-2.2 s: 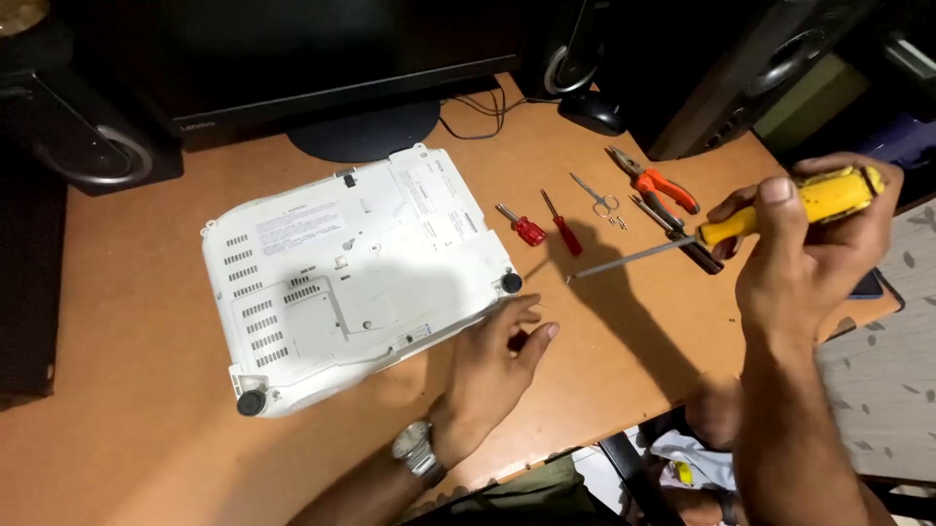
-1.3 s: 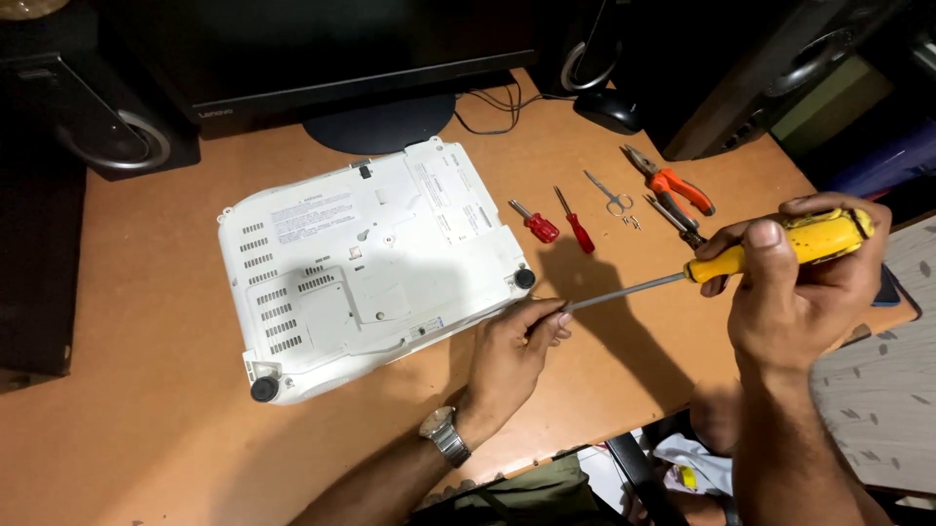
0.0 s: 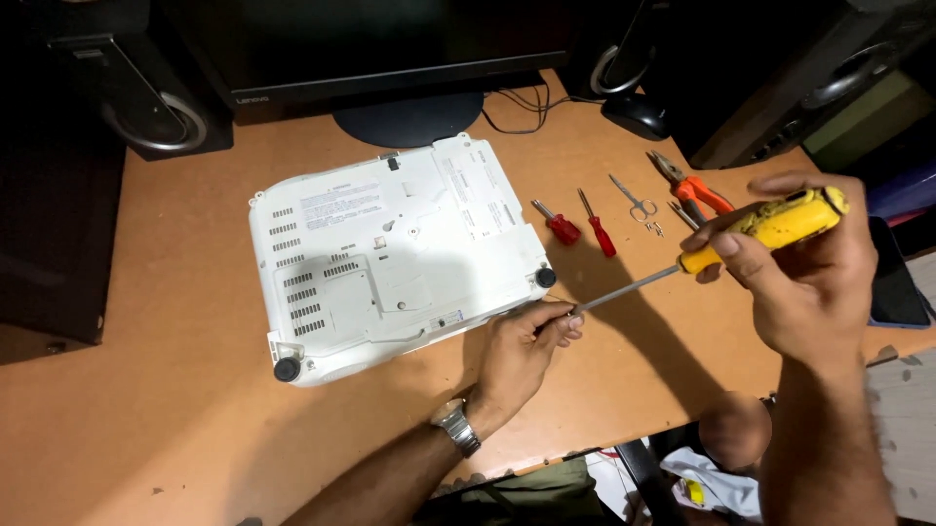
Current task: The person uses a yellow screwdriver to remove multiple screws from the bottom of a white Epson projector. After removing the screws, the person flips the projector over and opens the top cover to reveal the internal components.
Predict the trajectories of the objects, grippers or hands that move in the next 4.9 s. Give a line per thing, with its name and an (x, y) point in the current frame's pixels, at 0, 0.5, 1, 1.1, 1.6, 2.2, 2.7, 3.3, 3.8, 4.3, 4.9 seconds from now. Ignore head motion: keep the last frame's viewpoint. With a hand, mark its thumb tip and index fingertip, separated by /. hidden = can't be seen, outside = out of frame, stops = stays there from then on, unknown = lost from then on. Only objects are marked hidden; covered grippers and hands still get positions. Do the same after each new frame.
yellow screwdriver: (717, 251) (723, 237) (674, 183) (665, 183) (622, 189) (584, 202) (588, 204) (590, 202) (585, 197) (579, 207) (580, 206)
small silver screw: (573, 310) (570, 299) (547, 258) (547, 259) (542, 263) (531, 264) stops
left hand: (573, 319)/(580, 313) (584, 327)/(561, 266) (578, 336)/(575, 336) (576, 335)/(572, 337) (574, 335)/(568, 340) stops
right hand: (722, 236)/(759, 198) (733, 202)/(856, 135) (658, 157)/(759, 90) (649, 160)/(735, 92) (589, 190)/(651, 113) (577, 202)/(607, 146) (572, 211)/(643, 163) (574, 209)/(647, 172) (571, 199)/(604, 152) (590, 220)/(576, 179) (587, 216)/(582, 160)

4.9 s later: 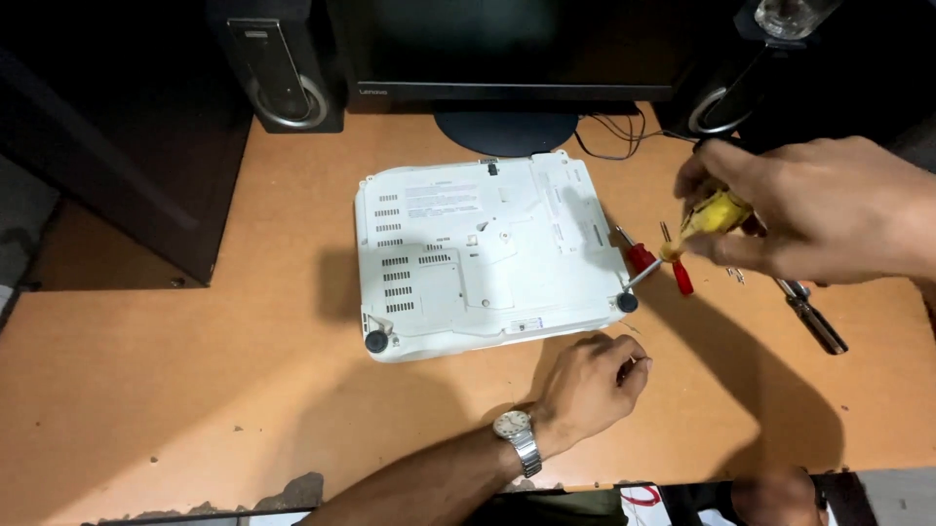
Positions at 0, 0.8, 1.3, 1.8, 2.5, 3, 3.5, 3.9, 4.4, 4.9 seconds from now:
yellow screwdriver: (687, 238) (688, 233) (689, 244) outside (905, 257) (925, 261) (929, 226) (822, 170) (780, 139) (751, 126)
small silver screw: hidden hidden hidden hidden (757, 273) (748, 265) (690, 271) (604, 254) (571, 231) (556, 222)
left hand: (641, 363)/(635, 367) (640, 362)/(635, 363) (644, 366)/(638, 368) (648, 370)/(644, 371) (644, 367)/(642, 369) (651, 370)/(647, 371) (666, 336)/(660, 331) (612, 275)/(599, 241) (588, 251)/(578, 236) (561, 227)/(564, 228)
right hand: (696, 249)/(697, 194) (688, 250)/(698, 203) (638, 266)/(662, 234) outside (889, 240)/(883, 245) (918, 246)/(903, 254) (915, 210)/(890, 215) (790, 160)/(770, 167) (745, 130)/(737, 131) (709, 125)/(699, 126)

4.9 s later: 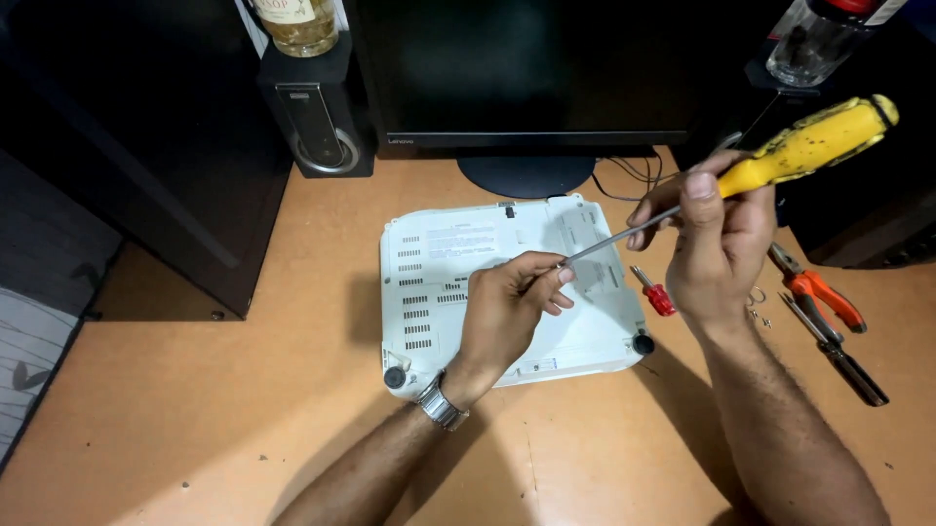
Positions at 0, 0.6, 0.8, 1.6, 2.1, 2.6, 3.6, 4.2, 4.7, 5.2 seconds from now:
yellow screwdriver: (737, 180) (609, 145) (581, 147) (517, 204) (505, 215) (510, 208) (505, 226) (502, 216) stops
small silver screw: (562, 264) (505, 250) (495, 251) (495, 271) (494, 270) (495, 269) hidden hidden hidden hidden
left hand: (566, 270)/(570, 271) (522, 260)/(517, 247) (493, 252)/(501, 229) (478, 254)/(497, 242) (472, 251)/(489, 237) (528, 219)/(511, 173) (508, 250)/(515, 238) (494, 250)/(511, 245) (516, 252)/(513, 234) (500, 254)/(509, 242)
right hand: (697, 179)/(690, 179) (564, 154)/(572, 159) (542, 157)/(547, 156) (497, 215)/(505, 212) (484, 238)/(490, 230) (494, 223)/(507, 237) (469, 171)/(553, 201) (490, 205)/(514, 183) (479, 215)/(505, 180) (494, 222)/(501, 189)

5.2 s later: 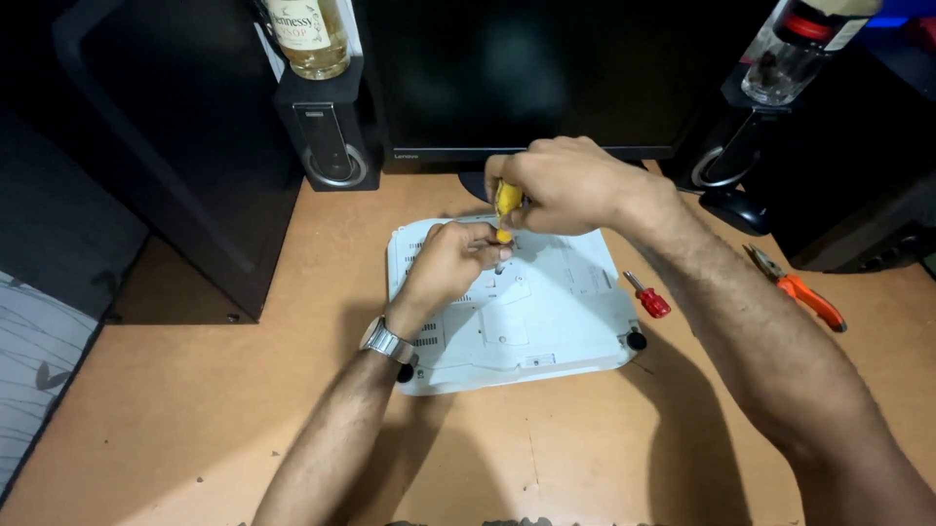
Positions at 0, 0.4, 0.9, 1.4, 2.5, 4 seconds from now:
yellow screwdriver: (506, 219) (498, 222) (536, 207) (935, 317) (893, 315) (716, 234)
small silver screw: hidden hidden hidden hidden (738, 307) (557, 273)
left hand: (505, 255)/(513, 244) (500, 253)/(512, 245) (517, 240)/(526, 247) (581, 281)/(591, 270) (586, 293)/(596, 290) (565, 275)/(569, 270)
right hand: (500, 223)/(506, 194) (486, 209)/(503, 186) (513, 226)/(529, 206) outside/(868, 300) (897, 301)/(890, 304) (734, 212)/(731, 216)

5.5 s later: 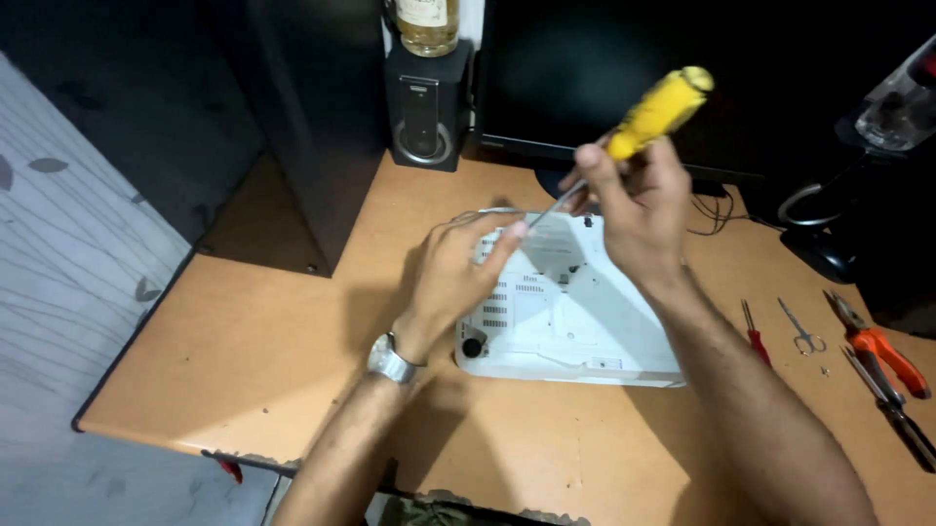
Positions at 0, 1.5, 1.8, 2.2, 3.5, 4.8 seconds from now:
yellow screwdriver: (620, 149) (471, 195) (468, 201) (467, 194) (465, 203) (472, 198)
left hand: (523, 228)/(531, 218) (468, 251)/(473, 246) (476, 249)/(477, 247) (467, 246)/(468, 248) (466, 251)/(474, 252) (464, 251)/(470, 256)
right hand: (585, 150)/(593, 147) (437, 208)/(467, 184) (467, 186)/(451, 150) (465, 187)/(481, 157) (471, 201)/(456, 169) (458, 193)/(466, 154)

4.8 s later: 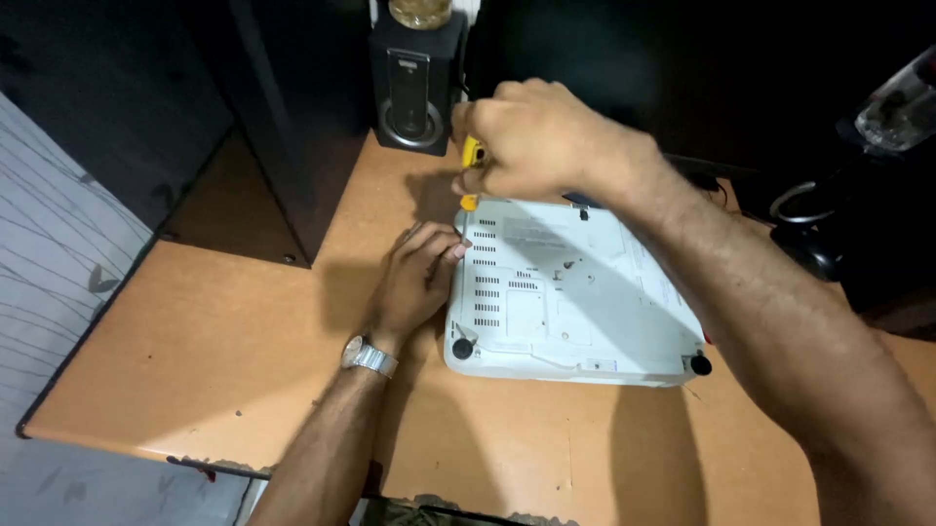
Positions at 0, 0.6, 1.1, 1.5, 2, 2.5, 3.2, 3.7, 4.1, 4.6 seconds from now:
yellow screwdriver: (469, 190) (471, 192) (463, 194) (470, 190) (472, 191) (475, 170) (752, 369) (731, 375) (787, 373) (754, 361)
left hand: (458, 245)/(464, 250) (455, 248)/(461, 252) (459, 248)/(460, 250) (459, 248)/(462, 249) (460, 249)/(460, 249) (466, 255)/(458, 247) (487, 226)/(463, 180) (621, 216)/(582, 231) (610, 223)/(563, 225) (610, 221)/(557, 232)
right hand: (456, 184)/(464, 141) (450, 194)/(506, 168) (456, 204)/(461, 141) (463, 178)/(484, 135) (460, 189)/(471, 138) (450, 145)/(488, 127) (671, 407)/(710, 408) (598, 399)/(673, 382) (763, 413)/(746, 395) (739, 405)/(748, 367)

